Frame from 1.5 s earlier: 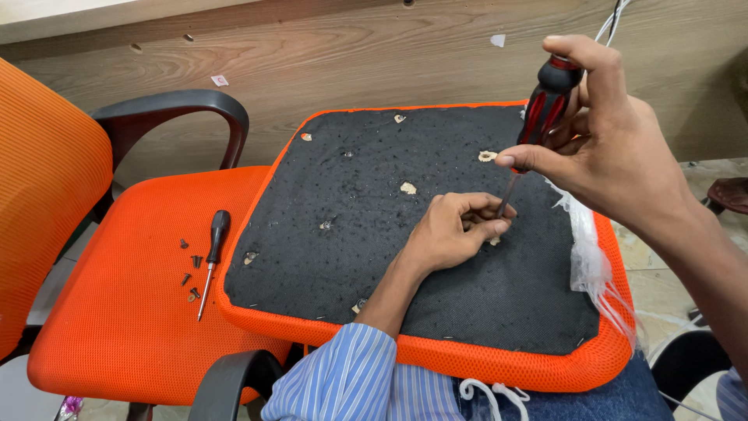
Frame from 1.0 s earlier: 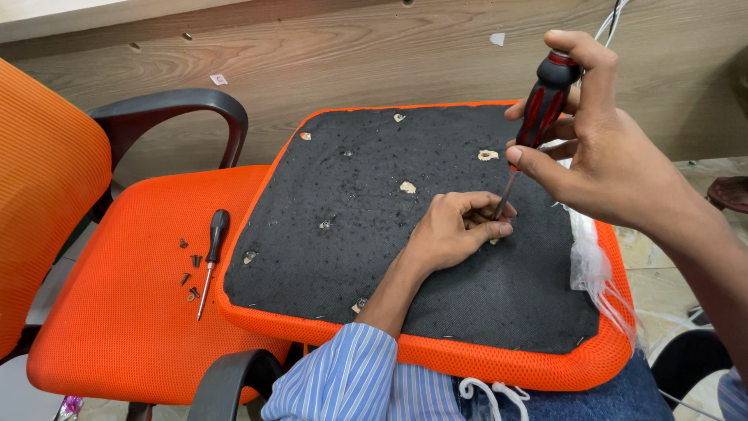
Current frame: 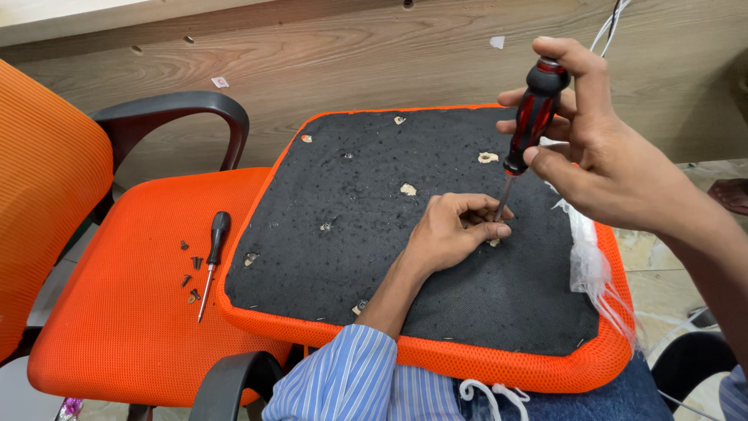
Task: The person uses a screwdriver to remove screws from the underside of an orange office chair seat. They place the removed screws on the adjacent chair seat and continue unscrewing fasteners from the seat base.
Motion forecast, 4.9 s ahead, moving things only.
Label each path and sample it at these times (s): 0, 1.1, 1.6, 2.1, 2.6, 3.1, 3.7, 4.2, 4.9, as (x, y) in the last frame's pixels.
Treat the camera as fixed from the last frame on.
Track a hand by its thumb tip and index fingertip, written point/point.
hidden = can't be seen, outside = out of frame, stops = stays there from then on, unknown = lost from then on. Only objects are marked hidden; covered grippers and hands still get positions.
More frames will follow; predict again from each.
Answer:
red and black screwdriver: (528, 127) (527, 128) (529, 124) (538, 129) (525, 130) (531, 131) (538, 130) (542, 138) (523, 136)
left hand: (507, 232)/(507, 219) (502, 227)/(508, 213) (502, 225)/(512, 215) (507, 232)/(506, 210) (500, 224)/(509, 215) (508, 229)/(507, 214) (494, 218)/(505, 205) (507, 231)/(507, 215) (499, 223)/(512, 215)
right hand: (531, 153)/(536, 47) (519, 149)/(550, 51) (538, 137)/(549, 50) (516, 140)/(552, 55) (534, 137)/(533, 61) (546, 103)/(547, 42) (580, 92)/(562, 56) (555, 98)/(573, 68) (508, 161)/(530, 65)

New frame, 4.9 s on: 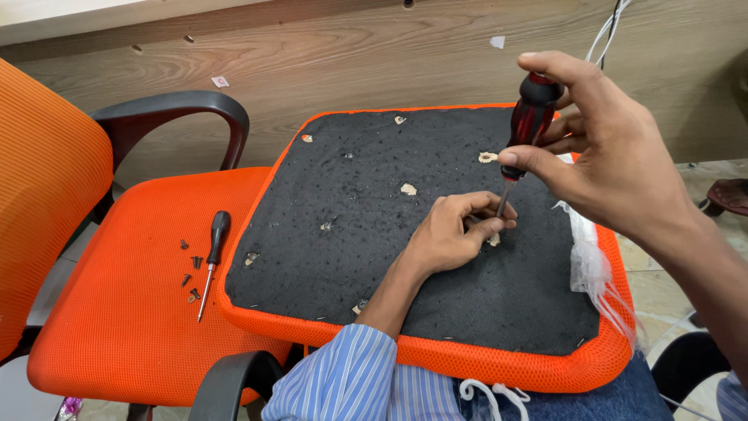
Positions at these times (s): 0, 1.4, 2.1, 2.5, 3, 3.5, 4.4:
red and black screwdriver: (525, 136) (542, 131) (516, 130) (546, 131) (524, 138) (524, 134) (532, 133)
left hand: (500, 223)/(513, 214) (500, 222)/(517, 203) (500, 221)/(512, 213) (507, 233)/(511, 218) (498, 229)/(518, 197) (501, 235)/(508, 212) (496, 228)/(513, 210)
right hand: (510, 161)/(533, 64) (512, 138)/(566, 52) (525, 164)/(531, 54) (518, 151)/(573, 60) (525, 158)/(525, 76) (517, 164)/(537, 55) (516, 147)/(542, 64)

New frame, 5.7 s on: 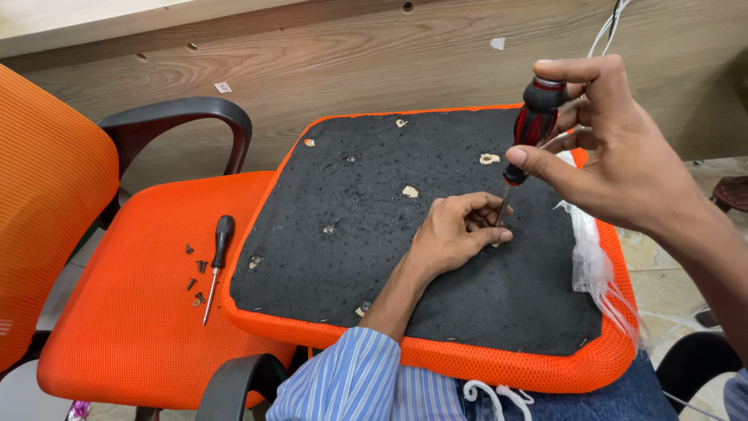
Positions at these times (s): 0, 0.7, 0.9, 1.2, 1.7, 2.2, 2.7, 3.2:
right hand: (520, 159)/(549, 71) (521, 151)/(556, 68) (525, 149)/(536, 75) (512, 151)/(541, 68) (520, 154)/(528, 62) (515, 147)/(540, 60) (519, 150)/(542, 63) (532, 145)/(534, 64)

